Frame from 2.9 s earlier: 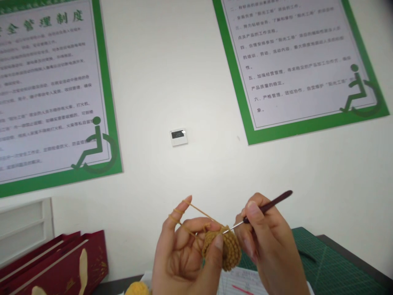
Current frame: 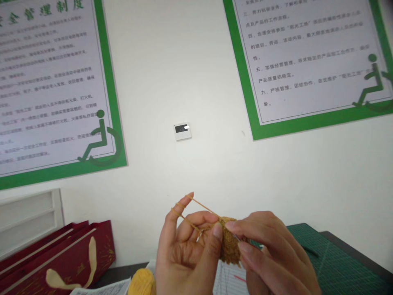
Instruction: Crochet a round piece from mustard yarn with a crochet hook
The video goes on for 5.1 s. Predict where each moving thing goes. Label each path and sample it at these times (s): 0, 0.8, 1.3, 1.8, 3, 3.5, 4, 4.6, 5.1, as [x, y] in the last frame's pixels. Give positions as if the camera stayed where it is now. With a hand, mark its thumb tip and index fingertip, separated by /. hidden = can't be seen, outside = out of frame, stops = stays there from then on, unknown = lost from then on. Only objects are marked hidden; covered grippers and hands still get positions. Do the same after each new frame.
mustard crocheted round piece: [226, 242] [234, 239] [235, 231] [231, 240] [224, 263] [232, 257] [232, 261] [228, 267] [228, 271]
maroon-handled crochet hook: [243, 238] [270, 263] [246, 244] [292, 218] [247, 211] [250, 209] [253, 210] stops
left hand: [220, 223]/[188, 196] [233, 231]/[189, 192] [234, 231]/[195, 192] [225, 225]/[180, 188] [235, 238]/[192, 184] [233, 236]/[200, 187] [238, 238]/[205, 185] [240, 252]/[201, 185] [241, 272]/[209, 186]
right hand: [247, 242]/[239, 256] [254, 243]/[247, 251] [246, 237]/[246, 244] [265, 215]/[258, 218] [244, 212]/[238, 219] [247, 209]/[242, 218] [248, 211]/[244, 218] [250, 210]/[243, 219] [249, 204]/[247, 217]

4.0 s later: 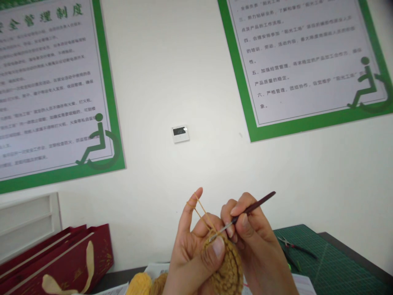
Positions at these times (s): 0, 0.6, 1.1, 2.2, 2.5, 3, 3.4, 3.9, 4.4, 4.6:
mustard crocheted round piece: [223, 264] [219, 269] [218, 274] [212, 263] [213, 243] [243, 269] [240, 282] [241, 284] [243, 285] [243, 288]
maroon-handled crochet hook: [244, 213] [242, 214] [244, 215] [231, 219] [233, 204] [247, 241] [248, 259] [246, 258] stops
left hand: [229, 241]/[200, 188] [230, 254]/[196, 188] [230, 274]/[204, 190] [217, 239]/[169, 187] [218, 226]/[165, 188] [228, 244]/[224, 232] [223, 257]/[222, 247] [224, 261]/[224, 250] [228, 267]/[230, 256] [227, 267]/[230, 256]
right hand: [240, 214]/[236, 221] [241, 213]/[236, 222] [241, 207]/[239, 219] [223, 209]/[228, 227] [219, 207]/[222, 218] [238, 240]/[234, 236] [238, 256]/[234, 252] stops

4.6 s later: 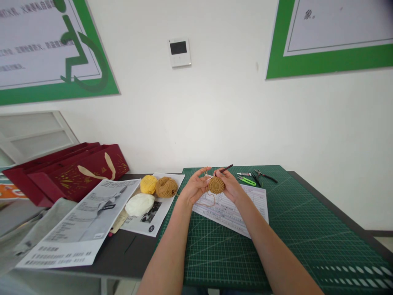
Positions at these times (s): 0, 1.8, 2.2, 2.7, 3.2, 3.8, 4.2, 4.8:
mustard crocheted round piece: [216, 185] [231, 178] [231, 178] [227, 178] [230, 178] [204, 189] [211, 186] [220, 181]
maroon-handled crochet hook: [222, 170] [237, 167] [236, 166] [233, 165] [235, 165] [215, 178] [219, 172] [226, 168]
paper sheet with printed table and notes: [230, 207] hidden [241, 206] stops
right hand: [216, 170]/[213, 168] [231, 166]/[227, 165] [231, 166]/[227, 165] [227, 165]/[223, 164] [229, 164]/[225, 163] [209, 174]/[206, 173] [214, 170]/[211, 169] [221, 166]/[217, 165]

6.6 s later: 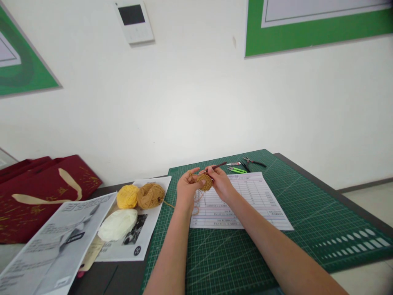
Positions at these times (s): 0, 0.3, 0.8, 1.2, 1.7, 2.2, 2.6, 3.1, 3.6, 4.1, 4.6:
mustard crocheted round piece: [204, 182] [206, 183] [205, 183] [207, 183] [207, 182] [204, 181] [200, 180] [197, 180] [197, 180] [192, 180] [192, 181]
maroon-handled crochet hook: [214, 167] [215, 168] [215, 167] [218, 163] [217, 164] [218, 165] [217, 167] [212, 170] [212, 170] [207, 170] [208, 172]
left hand: [198, 172]/[200, 169] [196, 171]/[198, 168] [195, 170]/[195, 167] [199, 171]/[200, 165] [202, 173]/[204, 170] [198, 171]/[199, 167] [193, 169]/[194, 166] [191, 170]/[191, 167] stops
right hand: [207, 166]/[204, 165] [210, 166]/[205, 165] [210, 165]/[206, 164] [212, 164]/[209, 164] [210, 165]/[206, 165] [209, 165]/[205, 165] [211, 164]/[207, 164] [214, 164]/[211, 164] [213, 166]/[211, 164] [214, 171]/[215, 166] [231, 170]/[233, 165]

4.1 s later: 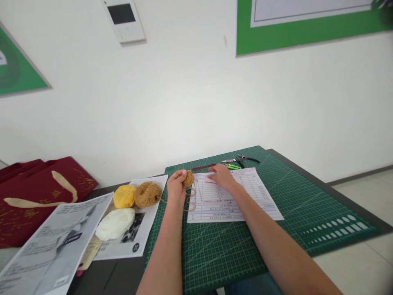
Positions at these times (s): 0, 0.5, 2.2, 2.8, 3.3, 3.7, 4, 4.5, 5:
mustard crocheted round piece: [188, 178] [187, 179] [192, 184] [187, 184] [178, 182] [177, 180] [177, 179] [179, 178] [181, 178]
maroon-handled crochet hook: [203, 167] [203, 170] [207, 193] [199, 189] [181, 186] [174, 187] [176, 188] [180, 190] [182, 190]
green thread snips: [233, 167] [229, 166] [210, 165] [211, 165] [203, 173] [197, 182] [197, 182] [198, 180] hidden
left hand: [182, 168]/[183, 165] [183, 169]/[186, 166] [193, 174]/[196, 171] [188, 172]/[192, 171] [175, 168]/[181, 166] [169, 167]/[174, 165] [171, 167]/[177, 165] [174, 168]/[180, 165] [177, 169]/[182, 167]
right hand: [209, 168]/[210, 164] [226, 166]/[228, 162] [205, 160]/[200, 161] [204, 163]/[201, 163] [199, 168]/[196, 172] [192, 177]/[189, 182] [190, 178]/[188, 183] [191, 174]/[187, 179] unknown

